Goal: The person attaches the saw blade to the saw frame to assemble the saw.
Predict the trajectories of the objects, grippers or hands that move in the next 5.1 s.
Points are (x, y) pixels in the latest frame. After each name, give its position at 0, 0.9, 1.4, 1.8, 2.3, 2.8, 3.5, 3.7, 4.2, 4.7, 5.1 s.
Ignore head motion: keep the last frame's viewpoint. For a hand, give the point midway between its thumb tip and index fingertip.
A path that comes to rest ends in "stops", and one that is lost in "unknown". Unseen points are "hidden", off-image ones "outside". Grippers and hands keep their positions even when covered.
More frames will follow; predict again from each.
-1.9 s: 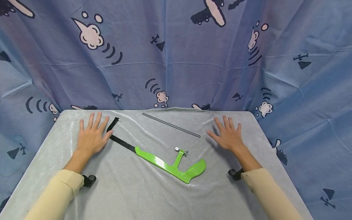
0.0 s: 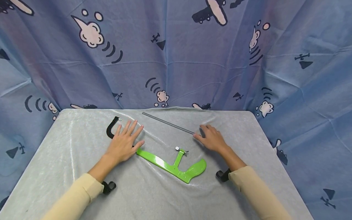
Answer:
metal saw blade: (171, 125) (171, 125) (171, 125) (171, 125) (171, 124) (170, 126) (170, 127) (169, 128) (166, 128) (158, 130) (153, 131)
left hand: (150, 134) (162, 140) (170, 144) (177, 149) (185, 157) (186, 160) stops
right hand: (203, 130) (200, 134) (200, 133) (201, 134) (201, 134) (198, 136) (194, 137) (194, 138) (191, 138) (186, 139) (181, 140)

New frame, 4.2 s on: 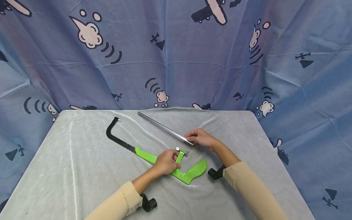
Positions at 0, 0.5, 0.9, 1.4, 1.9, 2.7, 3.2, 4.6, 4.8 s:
metal saw blade: (166, 128) (158, 130) (153, 132) (148, 132) stops
right hand: (191, 138) (186, 139) (182, 141) (177, 140) (176, 140) (176, 142) (177, 144) (190, 144) (193, 148)

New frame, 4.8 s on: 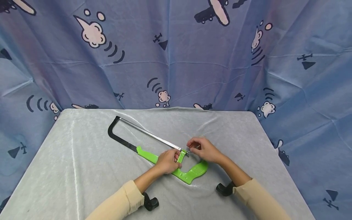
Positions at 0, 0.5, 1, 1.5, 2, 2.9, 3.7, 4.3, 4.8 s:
right hand: (195, 148) (196, 154) (194, 155) (194, 152) (195, 153) (194, 152) (196, 154) (194, 155) (194, 157)

